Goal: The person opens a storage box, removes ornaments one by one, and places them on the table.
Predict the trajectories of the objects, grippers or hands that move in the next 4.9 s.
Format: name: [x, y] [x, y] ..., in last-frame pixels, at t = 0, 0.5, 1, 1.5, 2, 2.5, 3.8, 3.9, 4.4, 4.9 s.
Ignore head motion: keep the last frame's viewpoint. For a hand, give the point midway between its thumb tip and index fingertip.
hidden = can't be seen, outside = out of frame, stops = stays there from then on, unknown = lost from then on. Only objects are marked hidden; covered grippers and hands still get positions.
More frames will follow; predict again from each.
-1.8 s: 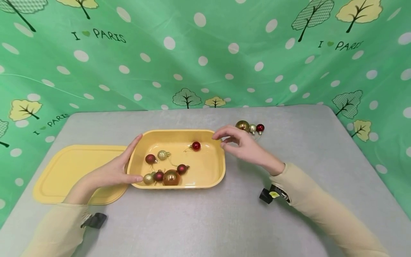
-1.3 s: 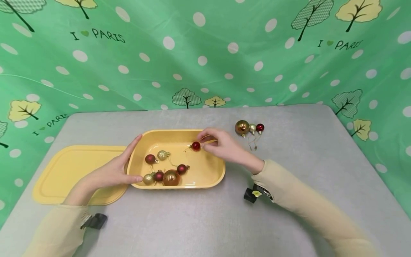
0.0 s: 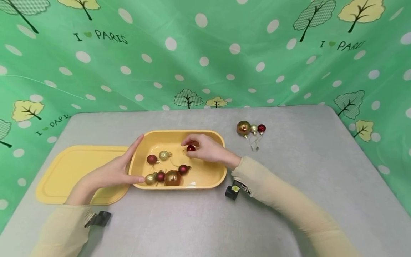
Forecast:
small shiny red ball ornament: [191, 148] [192, 154] [183, 159] [181, 159] [189, 152] [209, 143] [268, 134] [270, 133] [272, 130] [270, 129]
right hand: [182, 151] [185, 153] [181, 161] [176, 161] [185, 154] [205, 145] [265, 134] [267, 133] [270, 130] [269, 128]

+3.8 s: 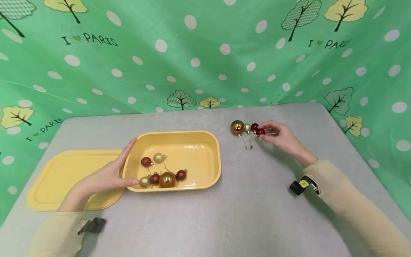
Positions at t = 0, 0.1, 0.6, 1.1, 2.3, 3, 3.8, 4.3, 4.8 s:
right hand: [258, 133] [260, 132] [262, 128] [262, 127] [262, 119] [234, 133] [200, 153] [183, 164] [175, 173]

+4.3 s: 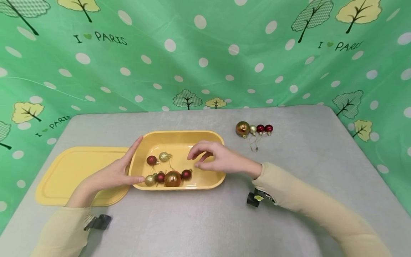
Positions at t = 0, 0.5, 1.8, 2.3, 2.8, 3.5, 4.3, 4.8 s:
small matte red ball ornament: [186, 175] [186, 174] [183, 165] [190, 155] [202, 149] [222, 143] [250, 137] [263, 131]
right hand: [189, 164] [181, 173] [176, 165] [186, 155] [197, 150] [218, 144] [246, 138] [260, 132]

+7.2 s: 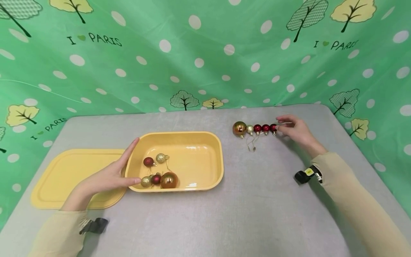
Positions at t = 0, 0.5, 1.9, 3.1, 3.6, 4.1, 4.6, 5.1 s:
large gold ball ornament: [169, 181] [169, 181] [169, 181] [168, 180] [169, 180] [174, 165] [191, 153] [225, 142]
right hand: [277, 123] [264, 125] [200, 157] [167, 180] [166, 181] [171, 164] [189, 152] [224, 141]

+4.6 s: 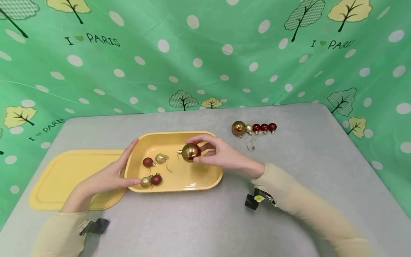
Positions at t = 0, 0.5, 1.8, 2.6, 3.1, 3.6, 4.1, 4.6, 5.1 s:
large gold ball ornament: [191, 153] [224, 141] [247, 143] [238, 142] stops
right hand: [188, 151] [223, 141] [249, 141] [245, 140] [240, 137] [229, 133] [207, 142] [181, 160] [162, 173]

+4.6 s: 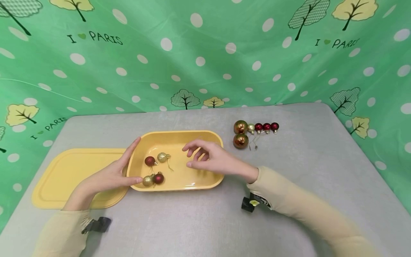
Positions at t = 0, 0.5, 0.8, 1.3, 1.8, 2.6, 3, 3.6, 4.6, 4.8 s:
small matte red ball ornament: [159, 178] [159, 178] [159, 178] [159, 178] [164, 183] [172, 171] [188, 160] [216, 149] [255, 132] [258, 129]
right hand: [183, 159] [164, 172] [158, 176] [156, 180] [157, 188] [167, 174] [185, 163] [212, 151] [252, 131] [256, 128]

